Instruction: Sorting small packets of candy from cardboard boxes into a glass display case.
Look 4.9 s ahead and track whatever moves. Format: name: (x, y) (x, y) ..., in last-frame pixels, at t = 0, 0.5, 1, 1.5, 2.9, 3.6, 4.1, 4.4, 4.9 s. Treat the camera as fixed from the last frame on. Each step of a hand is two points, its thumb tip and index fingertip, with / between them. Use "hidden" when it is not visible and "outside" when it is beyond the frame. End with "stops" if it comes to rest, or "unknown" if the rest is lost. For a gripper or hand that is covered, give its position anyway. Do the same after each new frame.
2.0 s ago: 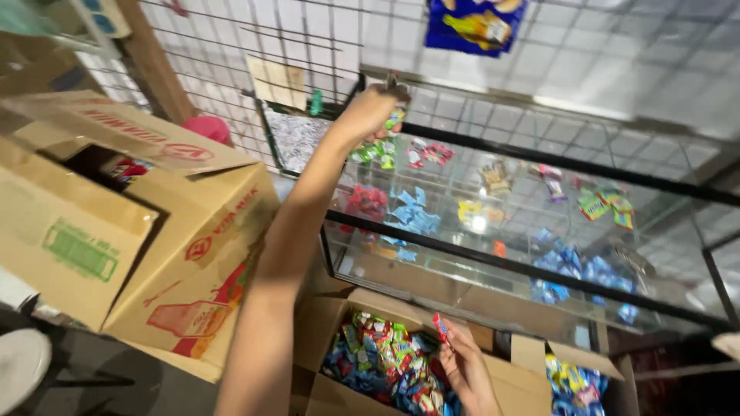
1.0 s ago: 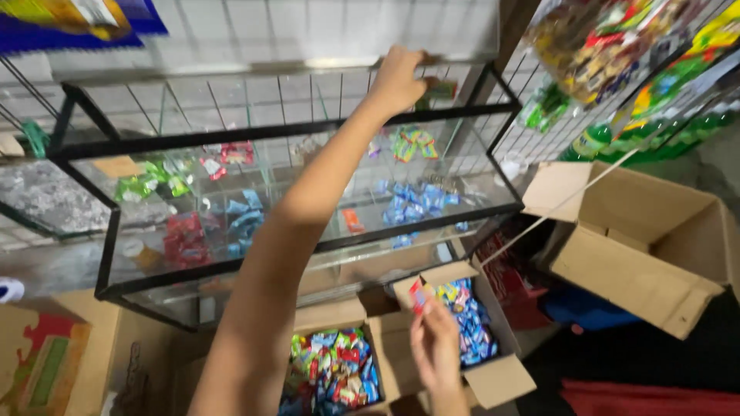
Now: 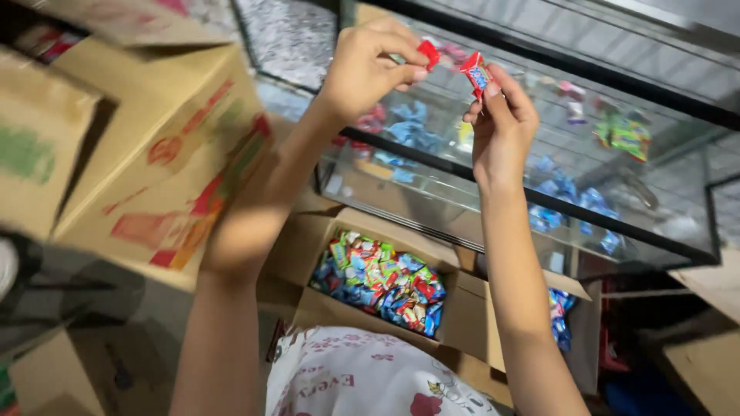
red candy packet with blue label: (475, 74) (398, 135) (380, 161) (435, 172) hidden hidden hidden hidden hidden
small red candy packet: (428, 53) (367, 169) (340, 143) hidden hidden hidden hidden hidden hidden
left hand: (423, 74)/(428, 59) (372, 170)/(374, 163) (350, 164)/(348, 144) (361, 217)/(364, 205) (405, 232)/(408, 220) (398, 273)/(393, 264) (396, 246)/(402, 244) (389, 251)/(399, 253) (418, 282)/(419, 264)
right hand: (493, 87)/(493, 68) (416, 144)/(411, 129) (381, 161)/(381, 152) (427, 168)/(433, 154) (427, 220)/(422, 211) (410, 273)/(411, 264) (413, 262)/(412, 255) (405, 267)/(408, 259) (422, 263)/(422, 256)

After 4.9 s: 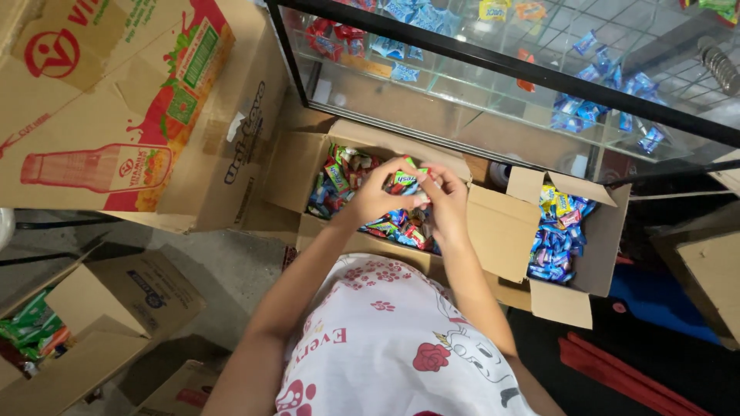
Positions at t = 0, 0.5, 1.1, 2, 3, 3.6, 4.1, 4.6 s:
green Fresh candy packet: (406, 178) (387, 173) (369, 178) (390, 166) outside outside outside outside
handful of green, red and blue candies: hidden (381, 164) (365, 170) (382, 163) outside outside outside outside
handful of cream, green and red candies: hidden hidden (413, 192) (429, 176) outside outside outside outside
left hand: (418, 199)/(418, 179) (399, 182)/(394, 169) (381, 186)/(379, 178) (399, 175)/(403, 163) outside outside outside outside
right hand: (423, 177)/(422, 168) (415, 177)/(414, 168) (400, 194)/(400, 183) (412, 175)/(413, 165) outside outside outside outside

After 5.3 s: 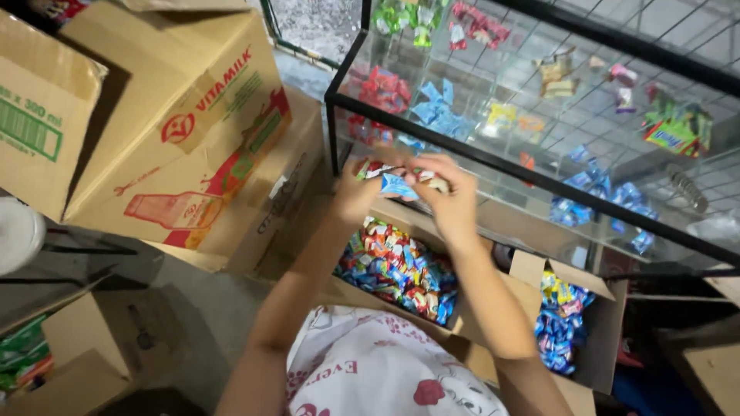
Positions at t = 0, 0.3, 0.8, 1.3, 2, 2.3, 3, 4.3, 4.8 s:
handful of green, red and blue candies: (384, 178) (400, 196) (470, 215) (375, 169) (464, 203) (514, 220) (443, 135) outside (429, 104)
handful of cream, green and red candies: (431, 180) (450, 202) (515, 245) (449, 174) (504, 216) (560, 241) (501, 145) outside (473, 94)
left hand: (396, 175)/(401, 165) (406, 191)/(413, 185) (483, 230)/(486, 210) (388, 169)/(384, 157) (471, 200)/(479, 186) (509, 209)/(525, 209) (450, 132)/(447, 92) outside (459, 111)/(454, 110)
right hand: (410, 180)/(415, 163) (432, 199)/(437, 186) (498, 237)/(509, 224) (437, 164)/(443, 153) (485, 213)/(494, 196) (539, 226)/(548, 216) (489, 145)/(493, 120) outside (486, 80)/(463, 92)

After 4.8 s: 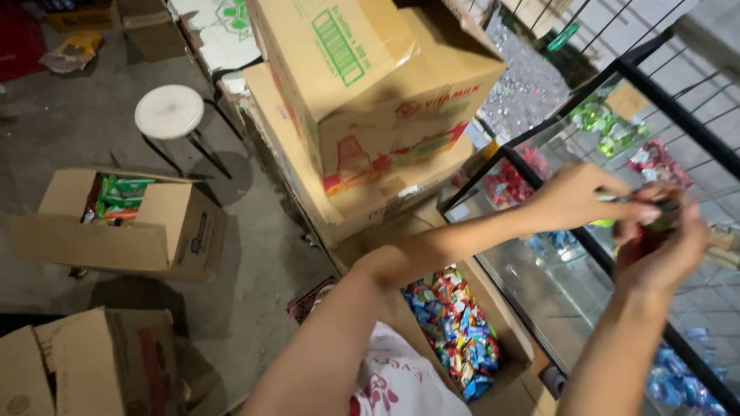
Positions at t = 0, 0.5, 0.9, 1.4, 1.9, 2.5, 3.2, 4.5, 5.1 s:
handful of green, red and blue candies: (613, 198) (502, 268) (501, 280) (517, 299) (494, 244) (557, 224) (592, 265) (720, 136) (584, 154)
handful of cream, green and red candies: (663, 214) (548, 300) (546, 316) (579, 337) (656, 315) outside (639, 293) (662, 306) (650, 205)
left hand: (647, 220)/(630, 216) (519, 270)/(528, 270) (518, 282)/(523, 286) (533, 295)/(537, 302) (505, 245)/(515, 253) (578, 217)/(590, 231) (608, 264)/(600, 276) outside (590, 140)/(608, 140)
right hand: (688, 209)/(652, 206) (576, 289)/(548, 273) (568, 307)/(550, 305) (601, 333)/(595, 316) unknown

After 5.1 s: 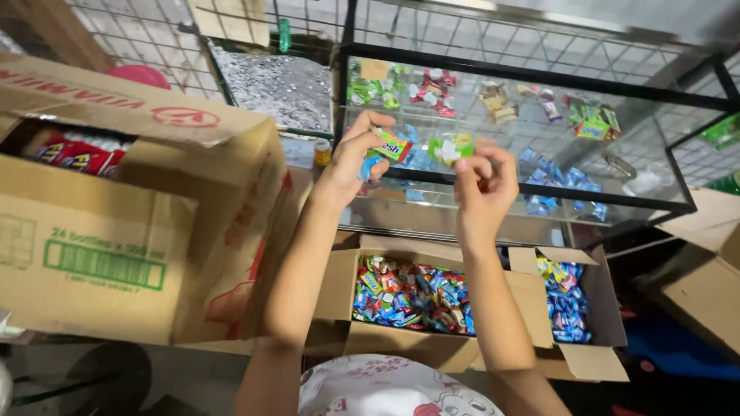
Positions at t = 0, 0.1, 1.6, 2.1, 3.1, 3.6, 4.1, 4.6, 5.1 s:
handful of green, red and blue candies: (386, 148) (368, 116) hidden (472, 174) (499, 246) (423, 197) (358, 193) hidden hidden
handful of cream, green and red candies: (453, 150) (430, 114) (443, 10) (487, 109) (566, 287) (484, 247) hidden hidden hidden
left hand: (380, 136)/(390, 125) (370, 114)/(368, 101) (415, 20)/outside (458, 189)/(498, 135) (497, 250)/(515, 235) (423, 199)/(425, 194) (367, 206)/(367, 201) (429, 204)/(423, 176) (421, 321)/(422, 268)
right hand: (463, 160)/(479, 153) (441, 127)/(457, 118) (447, 28)/(453, 12) (650, 77)/(672, 73) (555, 285)/(630, 272) (475, 246)/(499, 230) (380, 162)/(386, 142) (444, 290)/(447, 280) (414, 297)/(431, 262)

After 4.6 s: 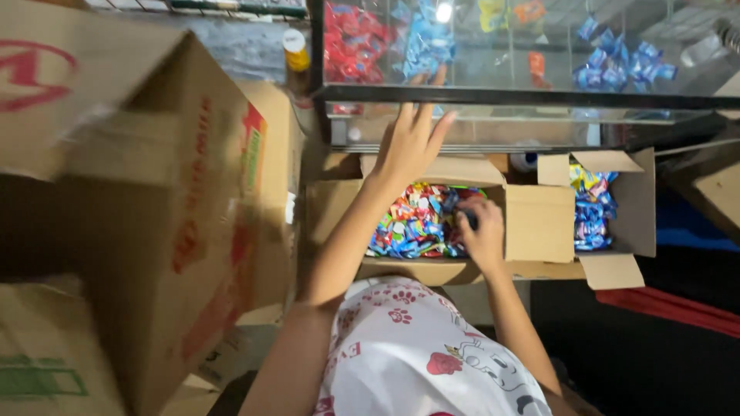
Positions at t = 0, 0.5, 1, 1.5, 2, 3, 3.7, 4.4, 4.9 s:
handful of orange and mixed candies: hidden hidden (420, 192) (419, 197) (395, 193) (403, 127) (409, 117) (396, 96) (413, 116)
handful of blue, red and cream candies: hidden hidden (469, 199) (491, 203) (457, 136) (458, 108) (451, 124) (428, 106) (450, 133)
left hand: (440, 118)/(432, 79) (431, 247)/(433, 190) (432, 202)/(427, 196) (429, 204)/(426, 196) (412, 196)/(408, 189) (417, 124)/(412, 116) (431, 116)/(422, 107) (418, 79)/(407, 65) (428, 120)/(423, 102)
right hand: (458, 215)/(461, 203) (423, 222)/(443, 182) (456, 203)/(455, 195) (487, 191)/(482, 190) (459, 122)/(456, 122) (470, 89)/(456, 91) (456, 109)/(449, 102) (429, 78)/(432, 53) (445, 115)/(437, 110)

